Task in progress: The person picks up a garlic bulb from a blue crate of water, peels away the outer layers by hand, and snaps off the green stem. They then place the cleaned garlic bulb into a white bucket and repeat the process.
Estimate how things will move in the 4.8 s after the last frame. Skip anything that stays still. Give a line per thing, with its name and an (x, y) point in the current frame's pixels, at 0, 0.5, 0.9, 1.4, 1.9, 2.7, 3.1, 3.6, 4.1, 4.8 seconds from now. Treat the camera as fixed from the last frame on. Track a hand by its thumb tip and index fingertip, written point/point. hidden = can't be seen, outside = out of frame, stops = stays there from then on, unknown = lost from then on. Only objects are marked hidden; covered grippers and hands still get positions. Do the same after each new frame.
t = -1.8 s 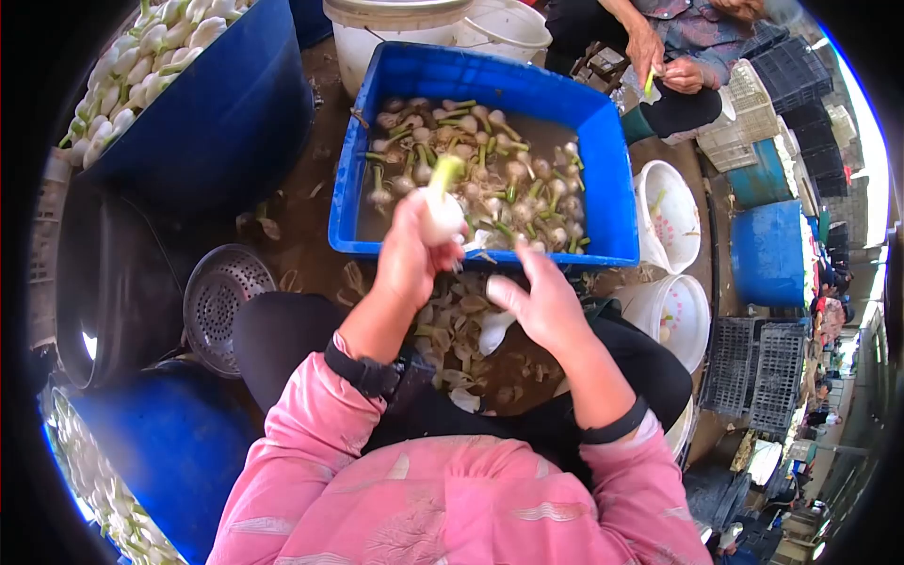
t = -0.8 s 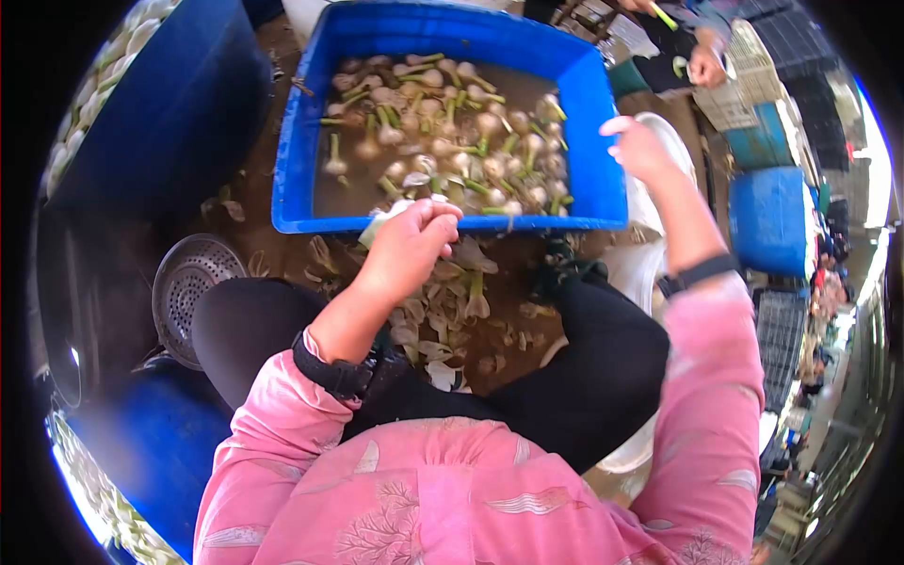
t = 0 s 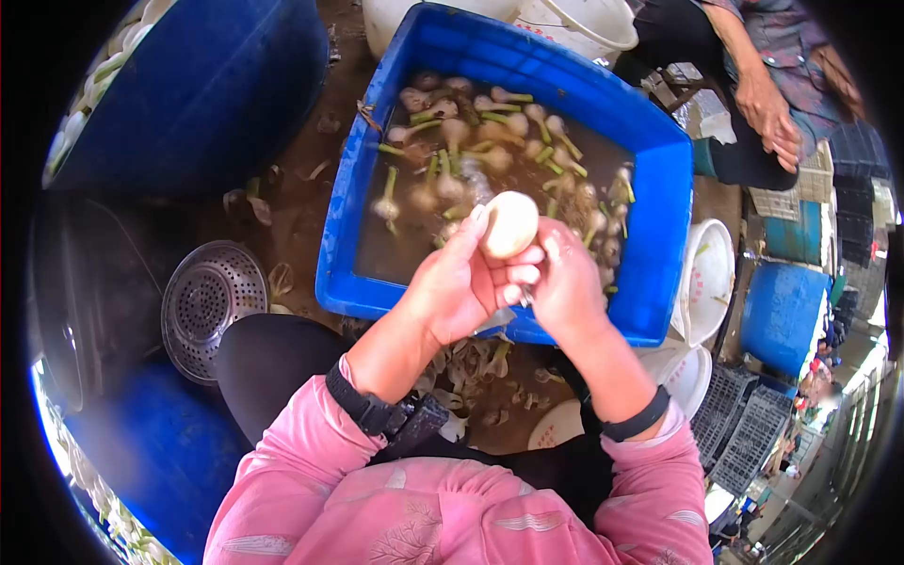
white garlic bulb with green stem: (508, 225) (529, 346) (511, 405) (513, 376) (514, 374) (515, 369) (517, 419) (532, 399) (657, 507) hidden
left hand: (475, 209)/(522, 222) (526, 348)/(518, 291) (510, 406)/(537, 363) (529, 398)/(524, 335) (528, 382)/(529, 352) (507, 381)/(529, 331) (524, 442)/(535, 389) (508, 378)/(536, 367) (524, 369)/(525, 344) (506, 325)/(507, 306)
right hand: (532, 240)/(527, 216) (553, 394)/(555, 390) (590, 354)/(590, 358) (540, 396)/(539, 390) (542, 424)/(543, 419) (508, 393)/(516, 381) (548, 420)/(554, 414) (550, 418)/(566, 390) (700, 490)/(706, 487) (595, 214)/(599, 219)

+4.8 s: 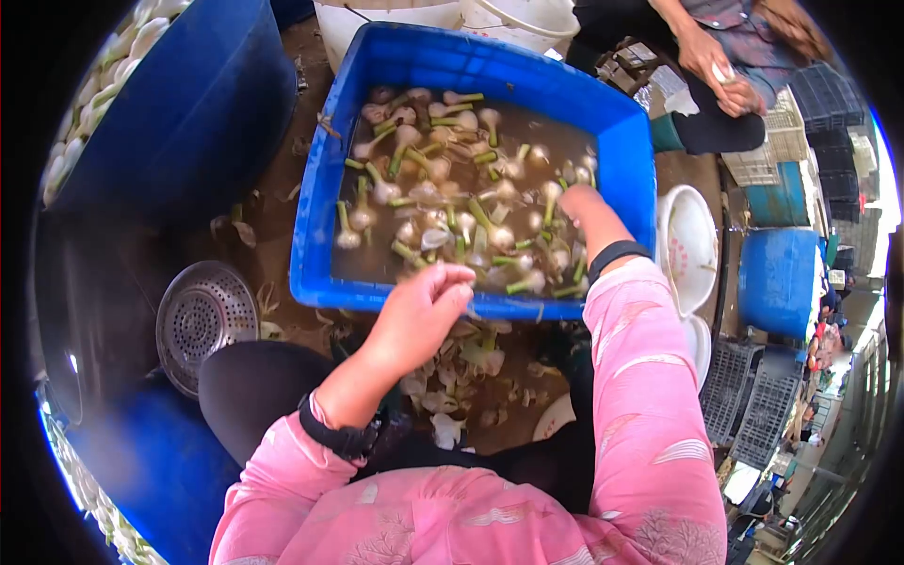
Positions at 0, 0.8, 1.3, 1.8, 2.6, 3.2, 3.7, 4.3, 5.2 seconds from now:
white garlic bulb with green stem: hidden (480, 225) (475, 332) (469, 302) (440, 314) (476, 344) (461, 301) (477, 337) hidden
left hand: (465, 292)/(468, 278) (479, 235)/(476, 202) (461, 341)/(482, 291) (464, 318)/(464, 267) (436, 294)/(476, 291) (496, 384)/(523, 329) (480, 309)/(490, 276) (449, 309)/(499, 319) (479, 353)/(493, 324)
right hand: (561, 197)/(567, 203) (514, 241)/(517, 221) (560, 306)/(561, 313) (500, 335)/(504, 331) (518, 372)/(515, 369) (523, 333)/(525, 320) (469, 334)/(471, 332) (520, 378)/(541, 361) (698, 247)/(696, 245)

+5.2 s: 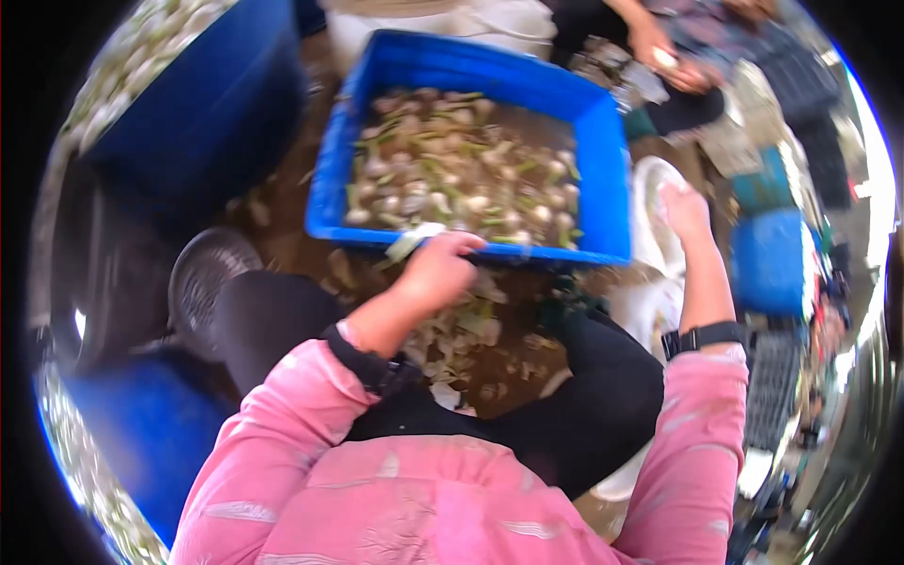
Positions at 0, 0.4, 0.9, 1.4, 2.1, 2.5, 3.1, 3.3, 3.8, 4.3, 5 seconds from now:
white garlic bulb with green stem: hidden hidden (429, 133) (427, 161) (436, 187) (447, 184) (401, 159) (443, 199) (692, 287) (652, 318) hidden
left hand: (468, 269)/(480, 247) (453, 202)/(455, 203) (410, 130)/(436, 137) (433, 171)/(422, 147) (427, 185)/(447, 184) (453, 199)/(459, 165) (380, 156)/(420, 157) (422, 185)/(450, 197) (469, 266)/(483, 261) (474, 274)/(464, 280) (467, 224)/(471, 221)
right hand: (662, 187)/(663, 191) (489, 143)/(486, 139) (457, 147)/(453, 138) (454, 168)/(458, 174) (487, 217)/(483, 214) (494, 191)/(501, 207) (425, 260)/(443, 268) (464, 235)/(495, 203) (721, 283)/(708, 266) (677, 315)/(668, 308) (511, 153)/(513, 156)

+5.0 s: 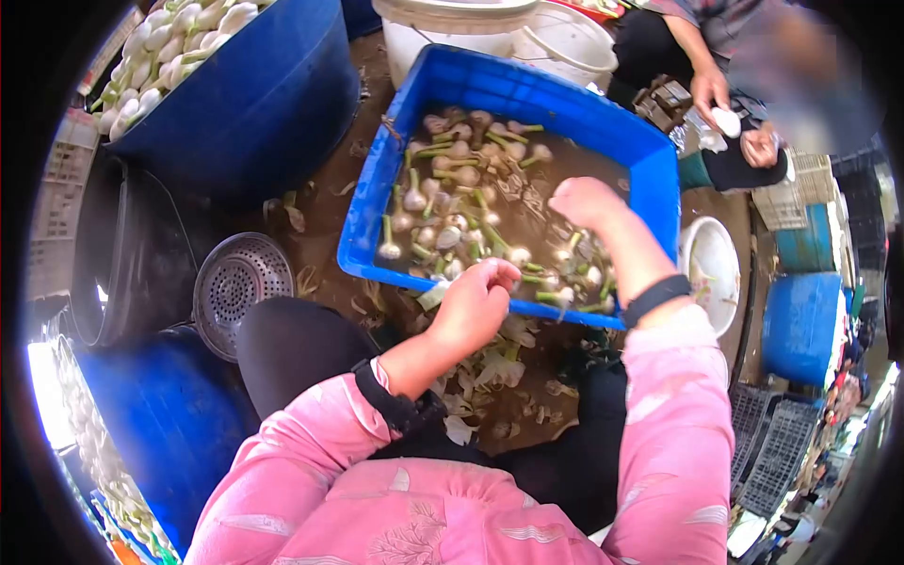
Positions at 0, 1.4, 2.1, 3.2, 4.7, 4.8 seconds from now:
white garlic bulb with green stem: hidden (464, 258) (470, 268) (477, 283) hidden hidden
left hand: (505, 287)/(510, 282) (469, 259)/(463, 239) (482, 273)/(474, 249) (482, 294)/(500, 255) (517, 345)/(519, 335) (501, 301)/(507, 305)
right hand: (562, 204)/(564, 206) (487, 274)/(500, 285) (501, 272)/(509, 274) (521, 286)/(526, 292) (752, 359)/(751, 366) (714, 315)/(710, 308)

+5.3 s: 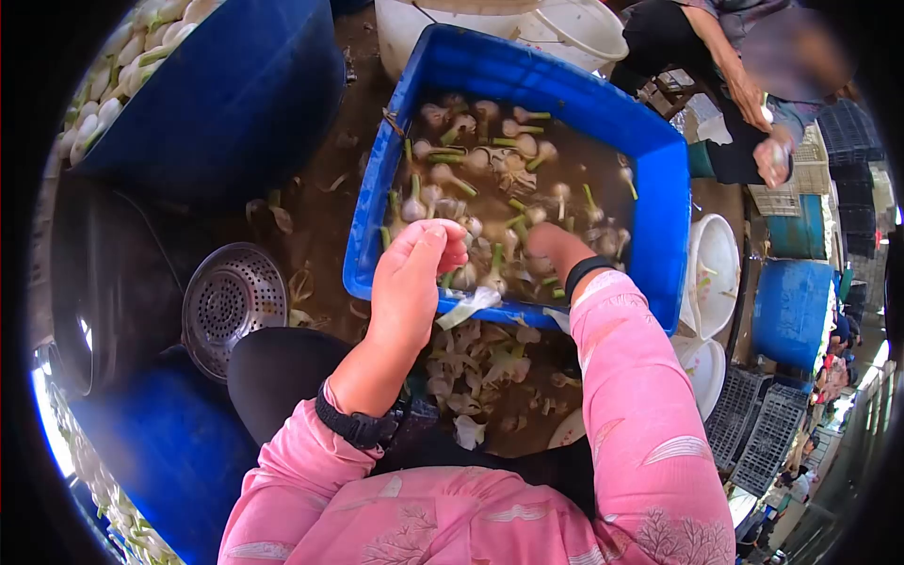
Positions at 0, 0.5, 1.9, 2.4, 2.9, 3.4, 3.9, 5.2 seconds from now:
large garlic bulb with green stem: hidden (501, 222) (508, 309) (505, 331) (477, 312) (509, 318) (464, 266) hidden
left hand: (438, 227)/(457, 231) (510, 245)/(495, 200) (514, 326)/(492, 286) (480, 331)/(521, 300) (449, 267)/(506, 298) (525, 358)/(528, 271) (421, 247)/(491, 247) (469, 280)/(473, 304)
right hand: (530, 245)/(535, 246) (532, 211)/(530, 222) (552, 321)/(555, 324) (588, 297)/(592, 299) (575, 348)/(565, 341) (547, 322)/(537, 345) (502, 371)/(506, 372) (732, 419)/(727, 414)

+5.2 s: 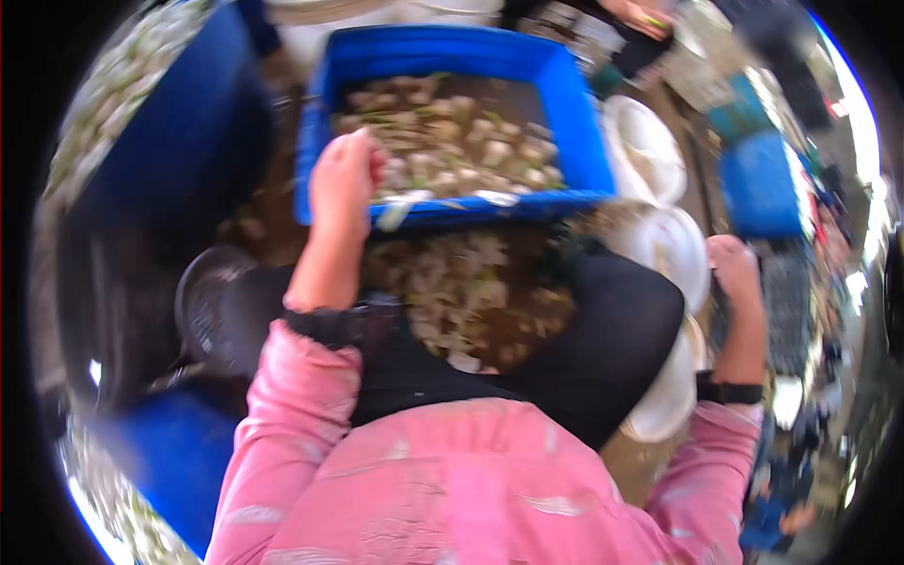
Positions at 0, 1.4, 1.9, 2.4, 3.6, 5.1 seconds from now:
white garlic bulb with green stem: hidden (377, 108) (385, 142) (378, 150) (423, 187) (450, 163)
left hand: (362, 131)/(373, 151) (349, 120)/(341, 111) (395, 142)/(384, 137) (345, 132)/(382, 128) (434, 186)/(435, 162) (418, 174)/(415, 177)
right hand: (712, 247)/(707, 248) (374, 87)/(370, 104) (417, 138)/(417, 136) (491, 161)/(494, 161) (450, 187)/(441, 207) (474, 196)/(488, 201)

